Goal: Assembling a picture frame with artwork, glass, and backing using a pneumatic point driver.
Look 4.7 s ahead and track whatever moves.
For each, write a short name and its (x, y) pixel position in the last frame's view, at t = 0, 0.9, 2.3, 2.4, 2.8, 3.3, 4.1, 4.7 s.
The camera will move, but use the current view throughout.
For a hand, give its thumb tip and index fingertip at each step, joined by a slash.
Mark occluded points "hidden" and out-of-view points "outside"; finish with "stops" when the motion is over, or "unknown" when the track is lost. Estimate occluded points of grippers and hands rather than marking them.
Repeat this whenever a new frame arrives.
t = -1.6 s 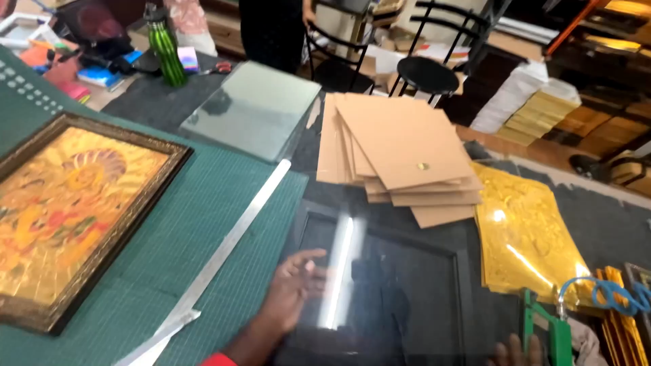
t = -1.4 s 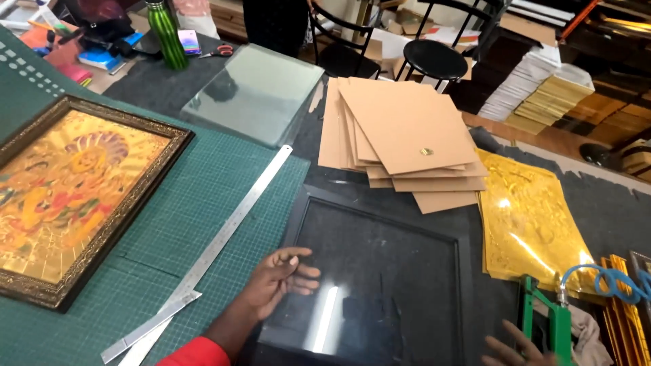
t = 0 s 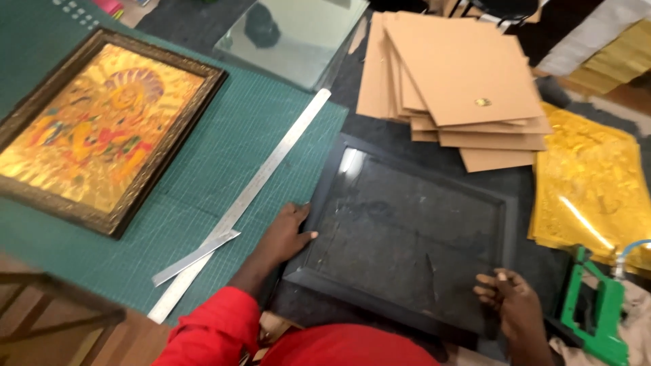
left hand: (315, 235)/(310, 202) (312, 262)/(304, 204) (305, 245)/(294, 215) (303, 247)/(292, 215) (300, 243)/(290, 215) (321, 271)/(302, 213) (459, 247)/(463, 210) (497, 234)/(501, 207)
right hand: (503, 274)/(497, 273) (487, 284)/(500, 269) (489, 210)/(498, 195) (491, 217)/(503, 201) (485, 218)/(503, 202) (501, 296)/(518, 282) (486, 321)/(516, 308) (484, 318)/(508, 303)

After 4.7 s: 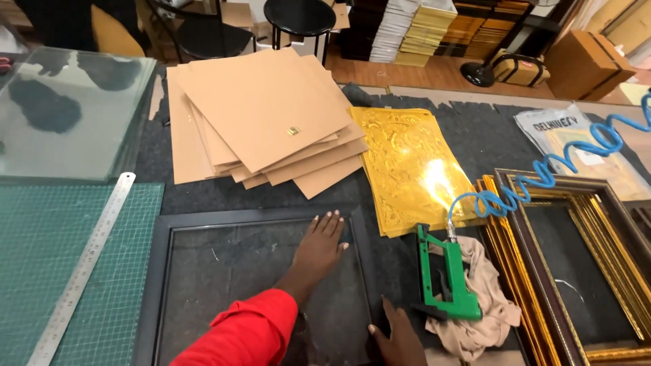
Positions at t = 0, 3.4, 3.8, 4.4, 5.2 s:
black picture frame: (262, 300) (249, 306) stops
clear glass pane: (262, 300) (263, 306) (241, 245) (130, 132) (64, 129)
right hand: (372, 324)/(387, 296) (333, 236)/(337, 243) (328, 191)/(345, 198) (195, 120)/(197, 129) (118, 149)/(125, 156)

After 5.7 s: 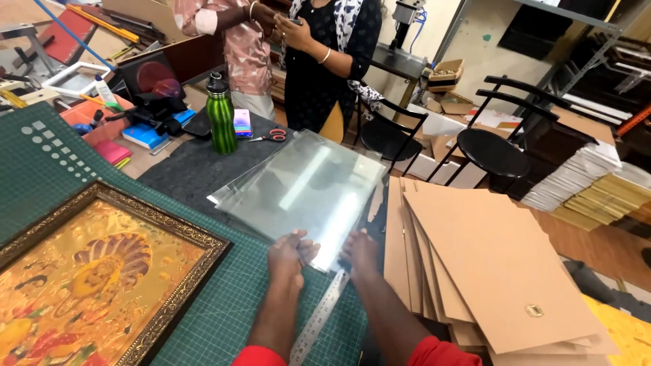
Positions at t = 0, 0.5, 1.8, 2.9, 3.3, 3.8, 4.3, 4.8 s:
clear glass pane: (300, 195) (291, 174) stops
clear glass pane: (315, 203) (319, 199) outside outside outside outside outside outside
left hand: (296, 233)/(303, 233) (282, 216)/(295, 218) outside outside outside outside outside outside
right hand: (358, 228)/(350, 233) (348, 238)/(358, 238) outside outside outside outside outside outside

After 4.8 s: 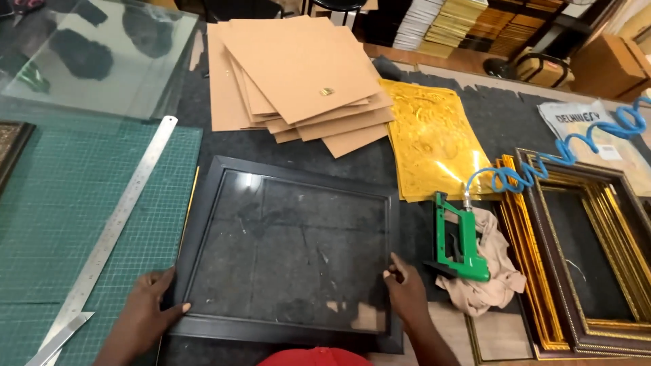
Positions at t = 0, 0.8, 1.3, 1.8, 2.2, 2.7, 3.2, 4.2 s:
black picture frame: (293, 254) (297, 256) (291, 260) (286, 242) (283, 227) stops
clear glass pane: (293, 254) (296, 256) (287, 262) (252, 233) stops
right hand: (387, 273)/(394, 256) (387, 312)/(410, 266) (385, 316)/(409, 270) (464, 238)/(476, 231) (466, 238)/(482, 230) (469, 238)/(477, 226) (417, 198)/(417, 173) (465, 171)/(466, 170)

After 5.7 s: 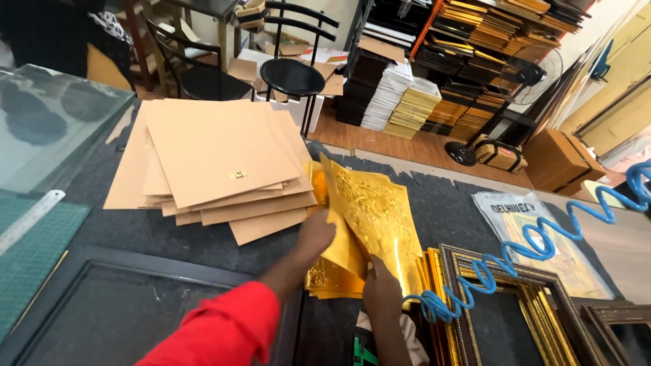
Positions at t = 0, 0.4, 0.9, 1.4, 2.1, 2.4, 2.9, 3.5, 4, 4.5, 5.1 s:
black picture frame: (148, 325) (148, 325) (148, 325) outside outside outside outside outside outside outside outside
embossed gold foil deity artwork: (341, 242) (241, 283) (174, 355) (229, 353) (249, 354) (236, 350) (239, 360) (219, 352) (193, 355) outside (138, 363)
bunch of embossed gold foil sheets: (378, 219) (360, 224) stops
left hand: (333, 225)/(335, 218) (230, 228)/(250, 211) (102, 274)/(123, 256) (33, 289)/(43, 271) outside outside outside outside outside outside outside
right hand: (371, 265)/(373, 256) (333, 294)/(342, 267) (259, 331)/(277, 298) outside outside outside outside outside outside outside outside

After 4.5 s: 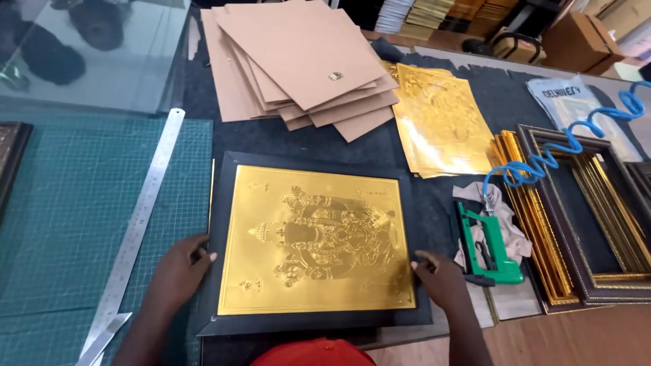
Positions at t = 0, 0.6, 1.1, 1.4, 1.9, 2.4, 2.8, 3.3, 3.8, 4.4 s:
brown backing board with brass hanger: (303, 51) (303, 51) (303, 58) (293, 72) (285, 179) (334, 241) (347, 243) (319, 243) (316, 243) (322, 230)
left hand: (213, 258)/(207, 235) (232, 251)/(208, 227) (309, 106)/(315, 122) (262, 129)/(267, 132) (157, 161)/(164, 152) (254, 186)/(261, 186) (214, 218)/(207, 213) (222, 229)/(207, 218) (235, 241)/(206, 220) (230, 244)/(200, 219)
right hand: (413, 265)/(419, 253) (408, 269)/(427, 245) (439, 286)/(444, 274) (443, 279)/(443, 272) (436, 221)/(441, 207) (425, 247)/(413, 240) (434, 260)/(427, 253) (400, 252)/(406, 251) (400, 248)/(422, 237) (409, 241)/(439, 226)

